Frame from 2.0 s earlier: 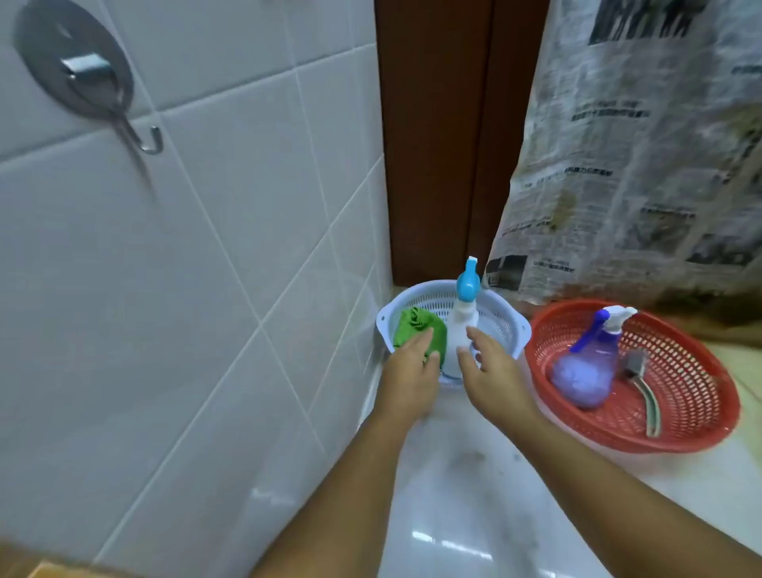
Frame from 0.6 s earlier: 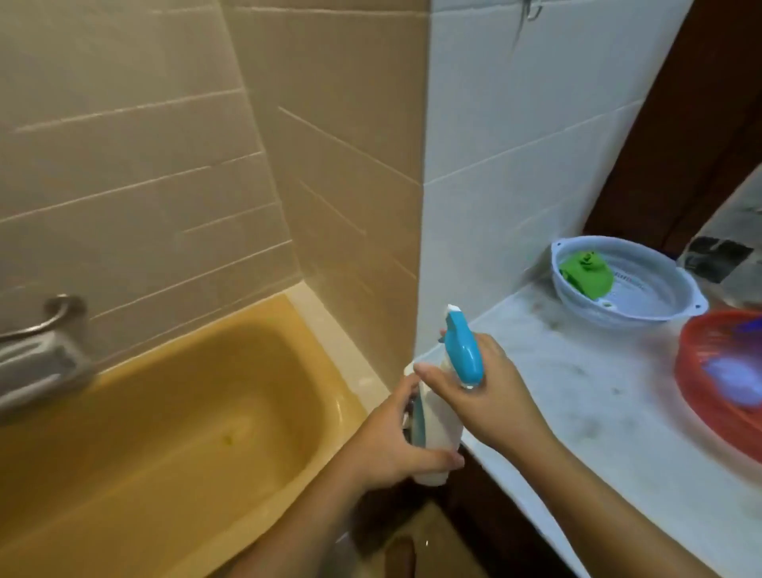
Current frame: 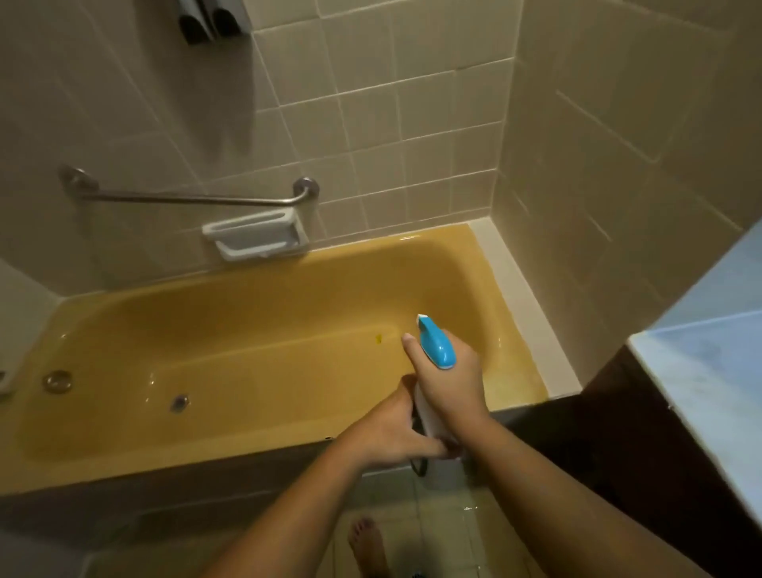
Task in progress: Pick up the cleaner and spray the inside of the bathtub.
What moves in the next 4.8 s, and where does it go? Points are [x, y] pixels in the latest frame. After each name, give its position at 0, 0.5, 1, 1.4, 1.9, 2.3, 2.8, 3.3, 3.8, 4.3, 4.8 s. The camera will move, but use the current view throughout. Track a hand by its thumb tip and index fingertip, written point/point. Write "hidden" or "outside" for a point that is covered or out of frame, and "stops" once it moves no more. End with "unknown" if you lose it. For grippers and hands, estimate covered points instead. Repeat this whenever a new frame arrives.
white spray bottle with blue trigger head: [433, 403] [353, 417] [348, 403] [371, 391] [385, 389] [366, 390] [295, 407] [152, 440] [92, 435] [36, 441] outside
left hand: [454, 456]/[433, 383] [364, 442]/[363, 420] [361, 420]/[361, 410] [389, 411]/[385, 394] [405, 410]/[394, 389] [388, 407]/[377, 392] [314, 426]/[310, 414] [167, 456]/[175, 440] [105, 449]/[115, 439] [50, 455]/[76, 444] outside/[28, 458]
right hand: [409, 338]/[427, 363] [341, 365]/[351, 384] [342, 354]/[351, 372] [356, 345]/[368, 365] [369, 348]/[383, 367] [343, 343]/[358, 363] [276, 363]/[289, 379] [152, 396]/[157, 411] [82, 400]/[96, 409] [20, 400]/[41, 416] outside/[5, 427]

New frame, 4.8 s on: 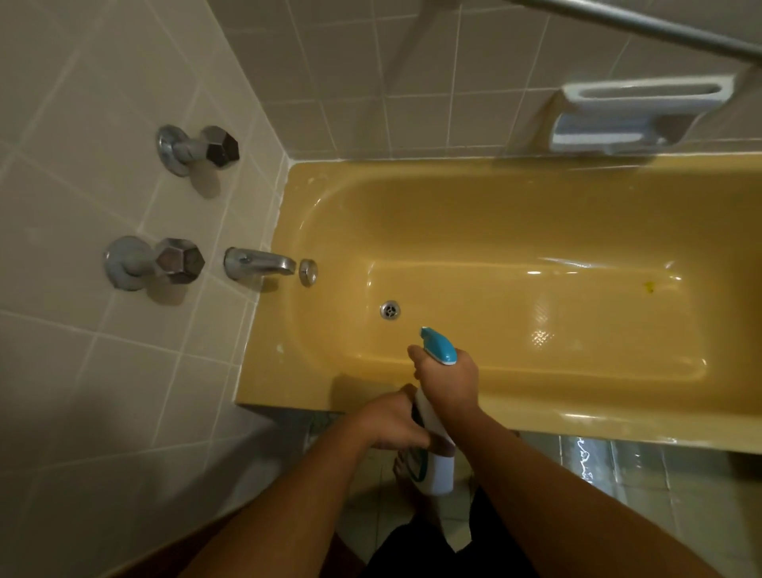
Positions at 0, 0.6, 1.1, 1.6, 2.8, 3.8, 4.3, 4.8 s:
white spray bottle with blue trigger head: [431, 418] [463, 422] [460, 419] [431, 415] [480, 412] [589, 421] outside outside
left hand: [454, 456]/[433, 408] [477, 455]/[466, 416] [474, 450]/[460, 416] [444, 439]/[426, 404] [493, 464]/[470, 400] [593, 466]/[570, 403] outside/[725, 400] outside
right hand: [410, 349]/[419, 369] [445, 346]/[453, 363] [447, 343]/[444, 361] [420, 339]/[416, 355] [500, 324]/[484, 359] [628, 343]/[599, 371] outside outside

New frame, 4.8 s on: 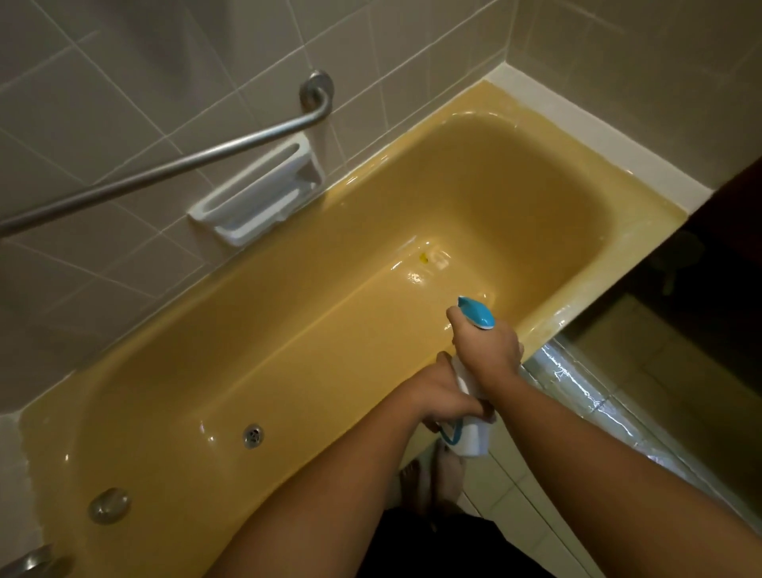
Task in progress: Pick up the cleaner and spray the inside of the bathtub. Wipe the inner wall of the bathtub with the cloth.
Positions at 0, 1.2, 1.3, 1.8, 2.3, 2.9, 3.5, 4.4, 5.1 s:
white spray bottle with blue trigger head: [468, 384] outside outside outside outside outside outside stops
left hand: [491, 418]/[458, 372] outside outside outside outside outside outside outside outside
right hand: [459, 307]/[460, 339] outside outside outside outside outside outside outside outside

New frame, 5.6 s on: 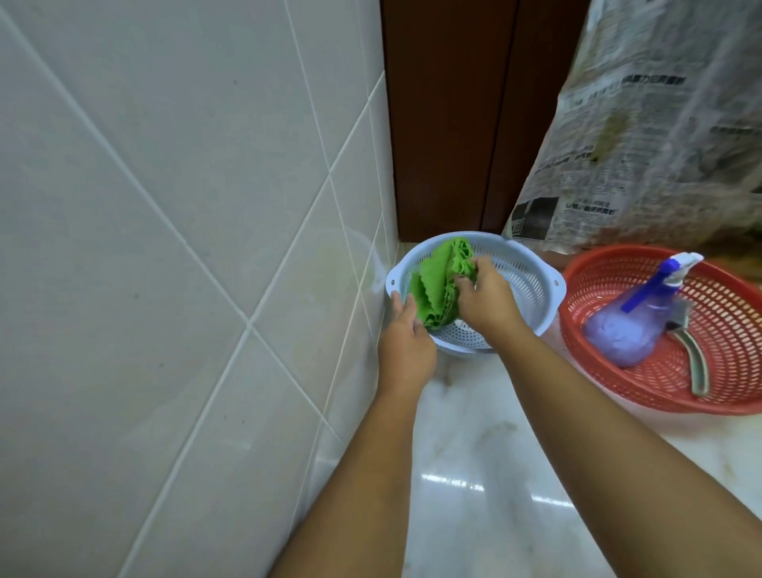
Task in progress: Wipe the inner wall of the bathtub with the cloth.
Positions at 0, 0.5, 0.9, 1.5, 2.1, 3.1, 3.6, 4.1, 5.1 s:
green cloth: [441, 282] [501, 278] [528, 491] outside hidden hidden hidden hidden hidden
left hand: [414, 321]/[409, 291] [450, 235]/[445, 216] [538, 435]/[538, 395] unknown
right hand: [461, 276]/[463, 271] [535, 253]/[541, 242] [543, 442]/[547, 412] outside unknown

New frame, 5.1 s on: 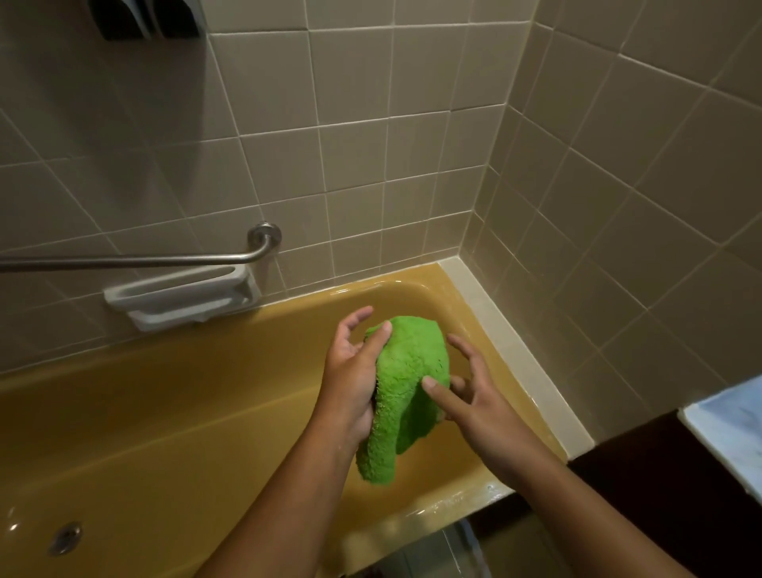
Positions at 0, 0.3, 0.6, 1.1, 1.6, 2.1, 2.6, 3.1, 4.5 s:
green cloth: [402, 387] [416, 394] [416, 394] [417, 392] [445, 397] [466, 462] [439, 465] [421, 485] [397, 493]
left hand: [391, 327]/[376, 308] [378, 331]/[380, 345] [415, 382]/[399, 340] [408, 386]/[400, 369] [434, 401]/[432, 380] [470, 473]/[457, 452] [430, 481]/[425, 486] [391, 499]/[389, 500] [373, 506]/[371, 511]
right hand: [426, 380]/[446, 332] [433, 363]/[449, 321] [421, 388]/[422, 339] [424, 397]/[434, 373] [453, 405]/[429, 379] [464, 456]/[450, 455] [435, 465]/[430, 456] [426, 479]/[410, 483] [393, 492]/[389, 492]

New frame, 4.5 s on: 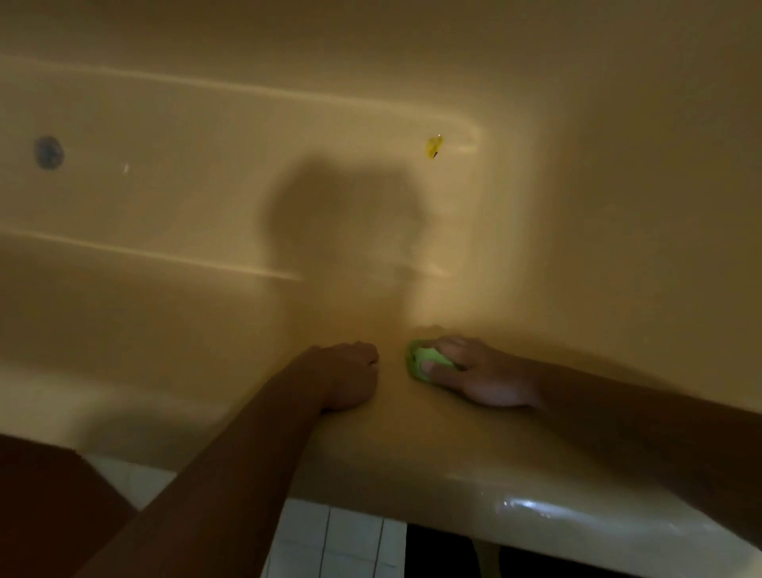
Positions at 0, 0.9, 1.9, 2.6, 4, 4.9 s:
green cloth: [427, 361] [375, 394] [444, 350] [402, 313] [345, 318] [261, 407]
left hand: [378, 360]/[377, 353] [337, 412]/[325, 412] [307, 401]/[302, 402] [282, 399]/[279, 404] [241, 383]/[244, 398] [206, 374]/[210, 396]
right hand: [421, 364]/[418, 345] [374, 397]/[363, 369] [434, 353]/[438, 337] [393, 321]/[401, 305] [331, 322]/[344, 309] [268, 413]/[251, 382]

